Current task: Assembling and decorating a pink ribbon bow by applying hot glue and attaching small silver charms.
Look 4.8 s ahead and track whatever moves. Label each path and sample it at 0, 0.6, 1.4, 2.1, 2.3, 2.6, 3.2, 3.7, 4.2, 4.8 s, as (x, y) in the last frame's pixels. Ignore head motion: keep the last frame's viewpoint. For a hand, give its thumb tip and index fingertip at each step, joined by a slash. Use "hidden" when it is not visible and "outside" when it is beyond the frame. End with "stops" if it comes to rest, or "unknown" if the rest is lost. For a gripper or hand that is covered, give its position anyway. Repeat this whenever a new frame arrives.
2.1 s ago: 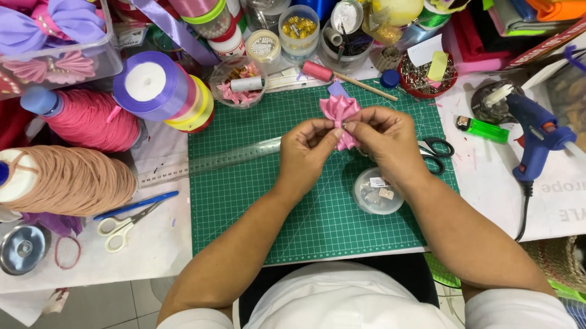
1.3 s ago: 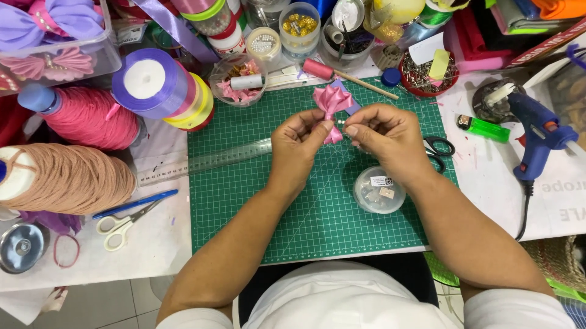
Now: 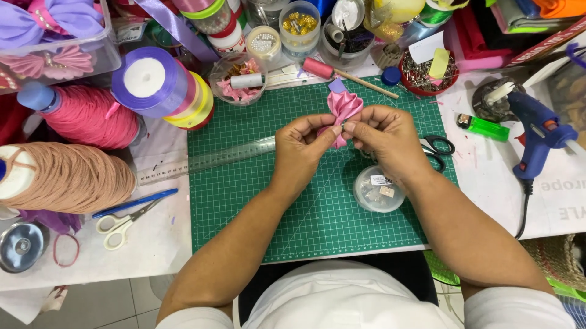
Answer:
pink satin ribbon bow: (341, 119) (333, 116) (334, 118) (346, 128) (352, 133) stops
blue hot glue gun: (538, 129) (538, 129) (538, 129) (492, 180) (428, 188) (417, 182) (413, 179) stops
silver rhinestone chain: (365, 153) (376, 149) (385, 140) stops
left hand: (344, 128)/(338, 115) (329, 123)/(326, 114) (329, 125)/(327, 117) (337, 134)/(341, 124) (345, 140)/(340, 119) (346, 142)/(337, 111) stops
right hand: (343, 125)/(346, 123) (372, 123)/(362, 118) (532, 175)/(566, 157) (476, 191)/(478, 170) (419, 205)/(429, 186) (410, 199)/(414, 186) (406, 193)/(408, 194) stops

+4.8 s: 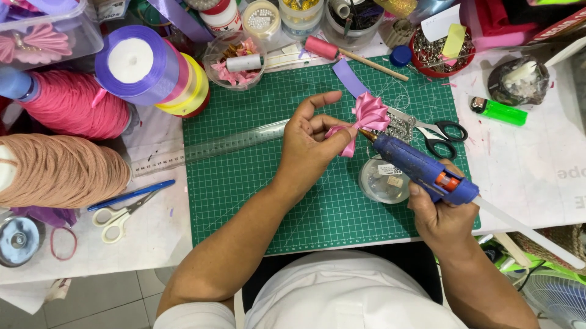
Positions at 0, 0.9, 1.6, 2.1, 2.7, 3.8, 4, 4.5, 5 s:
pink satin ribbon bow: (361, 123) (360, 123) (357, 119) (341, 104) (334, 101) (335, 102) (336, 101) (333, 99) (330, 95)
blue hot glue gun: (424, 171) (423, 170) (436, 172) (583, 112) (566, 112) stops
silver rhinestone chain: (398, 127) (398, 127) (398, 127) (398, 127) (398, 127) (380, 143) (382, 143) (387, 140) (381, 143)
left hand: (355, 130)/(341, 97) (354, 130)/(341, 97) (350, 126)/(336, 94) (333, 113)/(317, 83) (327, 108)/(312, 84) (328, 111)/(311, 86) (328, 110)/(312, 86) (325, 109)/(308, 84) (323, 104)/(303, 82)
right hand: (414, 183)/(419, 186) (413, 185)/(423, 180) (426, 187)/(435, 170) (564, 123)/(565, 121) (519, 161)/(530, 170) (370, 132)/(370, 127) (369, 128)/(370, 123) (375, 99)/(376, 89) (358, 111)/(359, 104)

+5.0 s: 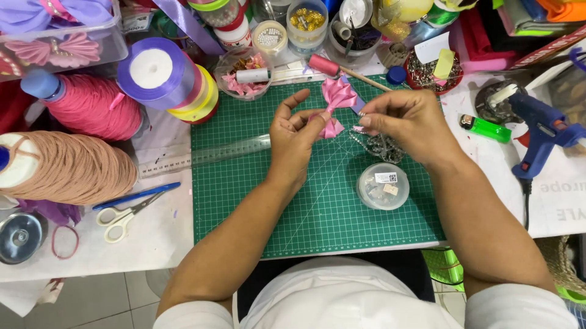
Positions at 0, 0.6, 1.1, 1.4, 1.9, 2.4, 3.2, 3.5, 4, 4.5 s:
pink satin ribbon bow: (333, 106) (346, 113) (347, 114) (348, 116) (349, 118) (350, 118) (349, 121) (350, 123) (355, 126) (357, 122)
left hand: (326, 114)/(308, 94) (340, 122)/(318, 97) (346, 125)/(321, 96) (346, 127)/(323, 98) (346, 129)/(325, 96) (343, 131)/(325, 95) (344, 129)/(312, 84) (343, 129)/(326, 96) (349, 131)/(347, 128) (361, 144)/(355, 125)
right hand: (359, 121)/(360, 115) (349, 121)/(350, 124) (344, 120)/(351, 128) (344, 122)/(351, 130) (346, 129)/(352, 132) (346, 131)/(352, 131) (344, 129)/(352, 134) (345, 128)/(352, 128) stops

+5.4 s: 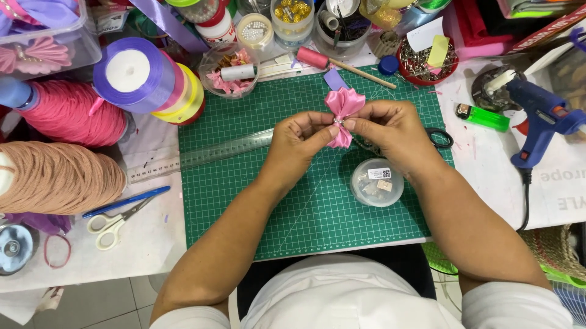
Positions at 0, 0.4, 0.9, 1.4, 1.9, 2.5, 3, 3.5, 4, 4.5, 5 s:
pink satin ribbon bow: (341, 118) (342, 119) (338, 119) (338, 121) (341, 124) (340, 128) stops
silver rhinestone chain: (366, 144) (366, 144) (359, 142) (342, 127) (345, 129) (372, 136) (369, 138) (360, 146) stops
left hand: (341, 131)/(339, 119) (338, 123)/(340, 117) (342, 129)/(336, 117) (342, 128)/(338, 121) (344, 130)/(342, 122) (343, 135)/(345, 127) (340, 136)/(343, 131) (339, 130)/(348, 125) (337, 132)/(346, 129) stops
right hand: (339, 121)/(342, 122) (336, 122)/(341, 124) (339, 123)/(346, 127) (345, 127)/(343, 124) (349, 132)/(349, 127) (348, 135)/(349, 129) (344, 137)/(345, 132) (350, 140)/(353, 121) (351, 134)/(356, 121) (345, 138)/(346, 130) (347, 136)/(348, 133)

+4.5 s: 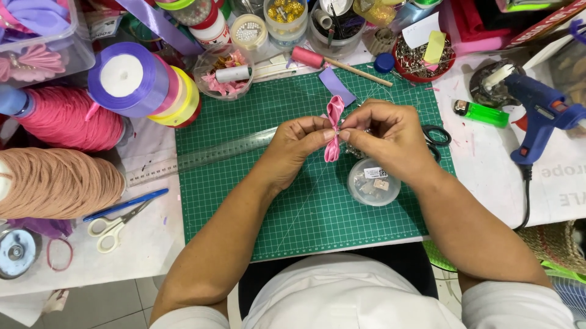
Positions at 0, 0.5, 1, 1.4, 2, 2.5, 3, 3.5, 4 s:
pink satin ribbon bow: (333, 129) (333, 129) (331, 125) (332, 123) (332, 125) (327, 123) (319, 117) (324, 119) (327, 120)
black-handled scissors: (429, 139) (429, 139) (429, 139) (429, 139) (429, 139) (429, 139) (425, 148) (452, 176) (370, 208)
silver rhinestone chain: (355, 148) (356, 148) (362, 137) (355, 146) (355, 147) (359, 144) stops
left hand: (336, 132)/(338, 127) (338, 133)/(339, 127) (341, 139)/(339, 127) (337, 135)/(337, 124) (337, 132)/(338, 125) (332, 128)/(333, 121) (321, 124)/(323, 116) (326, 128)/(327, 118) (330, 129)/(330, 120)
right hand: (340, 137)/(341, 129) (342, 135)/(343, 132) (339, 130)/(341, 127) (341, 129)/(341, 127) (342, 131)/(341, 128) (368, 115)/(369, 98) (439, 168)/(451, 153) (445, 203)/(436, 200) (378, 238)/(372, 246)

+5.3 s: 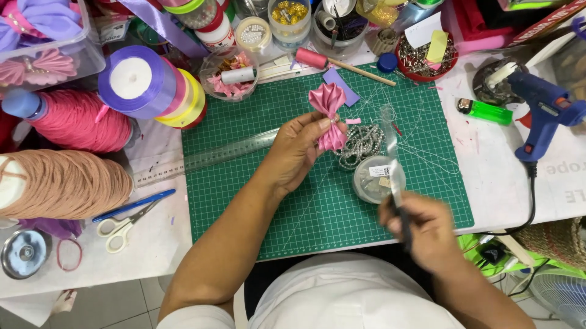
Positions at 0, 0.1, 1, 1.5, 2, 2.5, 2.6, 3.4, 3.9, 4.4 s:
pink satin ribbon bow: (330, 117) (329, 116) (342, 125) (347, 124) (349, 126) (350, 127) (350, 127) (349, 127) (342, 125) (342, 127)
black-handled scissors: (396, 187) (425, 156) (435, 131) stops
left hand: (331, 124)/(336, 118) (330, 122)/(337, 116) (348, 132)/(353, 126) (349, 134)/(353, 128) (352, 135)/(356, 134) (348, 133)/(352, 132) (347, 134)/(351, 133) (352, 136)/(354, 133) (346, 126)/(351, 132) (348, 130)/(352, 132)
right hand: (388, 223)/(382, 222) (421, 182)/(429, 194) (355, 133)/(353, 126) (353, 130)/(352, 130) (357, 130)/(355, 129) (357, 128)/(355, 131) (357, 128)/(355, 131) (356, 128)/(354, 131) (365, 127)/(361, 125) (364, 127)/(362, 125)

